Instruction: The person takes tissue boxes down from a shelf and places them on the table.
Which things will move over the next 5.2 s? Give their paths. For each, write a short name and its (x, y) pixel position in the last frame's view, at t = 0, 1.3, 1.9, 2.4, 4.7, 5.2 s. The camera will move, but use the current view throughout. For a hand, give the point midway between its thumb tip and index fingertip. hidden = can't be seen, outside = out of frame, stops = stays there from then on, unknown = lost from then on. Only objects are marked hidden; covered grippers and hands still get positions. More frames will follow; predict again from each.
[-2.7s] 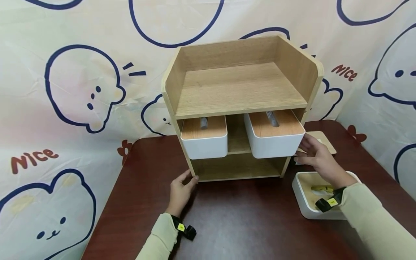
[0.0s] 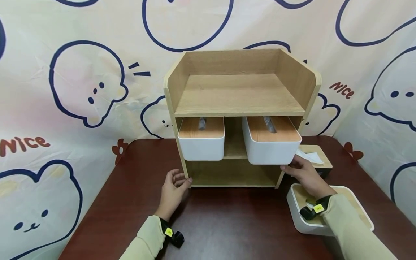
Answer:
left hand: (182, 174) (218, 164) (257, 166) (271, 163) (297, 151) (294, 152)

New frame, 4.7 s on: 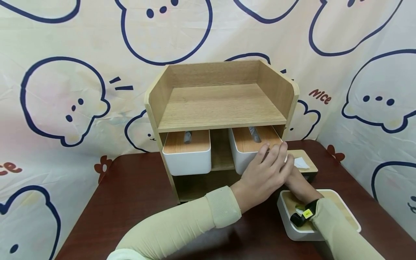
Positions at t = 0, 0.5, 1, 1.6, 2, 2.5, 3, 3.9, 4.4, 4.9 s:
white tissue box with wooden lid: (257, 147) (256, 147) (253, 147) (250, 148) (248, 147) (246, 147) (242, 147) (238, 147) stops
left hand: (282, 159) (280, 161) (277, 163) (272, 165) (269, 166) (266, 167) (261, 168) (254, 169) (251, 170) (254, 160)

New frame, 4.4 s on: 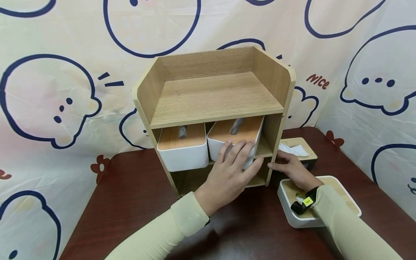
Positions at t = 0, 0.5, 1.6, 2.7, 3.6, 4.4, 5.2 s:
left hand: (249, 162) (251, 152) (251, 144) (251, 144) (251, 144) (253, 149) (255, 158)

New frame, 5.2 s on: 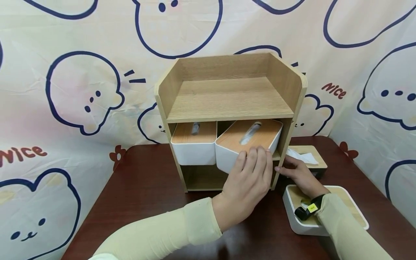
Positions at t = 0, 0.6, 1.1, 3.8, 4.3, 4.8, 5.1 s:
white tissue box with wooden lid: (248, 144) (248, 144) (249, 146) (258, 161) (253, 169) (252, 174) (251, 177)
left hand: (261, 157) (260, 162) (258, 166) (230, 179) (225, 183) (226, 190) (225, 195)

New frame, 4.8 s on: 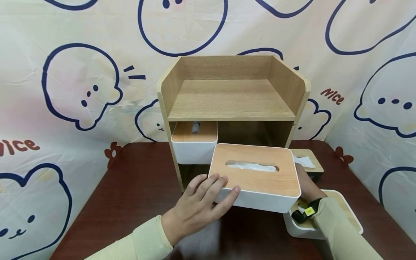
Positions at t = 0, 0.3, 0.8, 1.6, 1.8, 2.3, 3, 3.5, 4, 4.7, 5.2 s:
white tissue box with wooden lid: (254, 176) (252, 179) (250, 181) (247, 184) (244, 185) (241, 188) (240, 191) (240, 195) (240, 198) (243, 204) (244, 206)
left hand: (226, 192) (225, 196) (222, 198) (219, 202) (217, 203) (215, 205) (213, 211) (213, 213) (214, 217) (218, 222) (219, 224)

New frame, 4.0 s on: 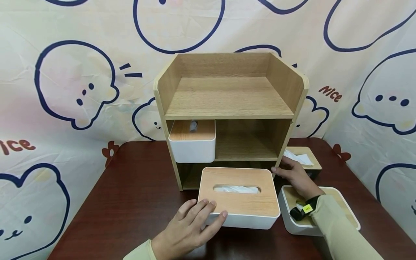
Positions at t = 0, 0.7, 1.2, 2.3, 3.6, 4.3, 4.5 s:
white tissue box with wooden lid: (238, 196) (241, 202) (242, 204) (243, 208) stops
left hand: (212, 215) (216, 221) (218, 223) (222, 226) (222, 226) (223, 229) (223, 229)

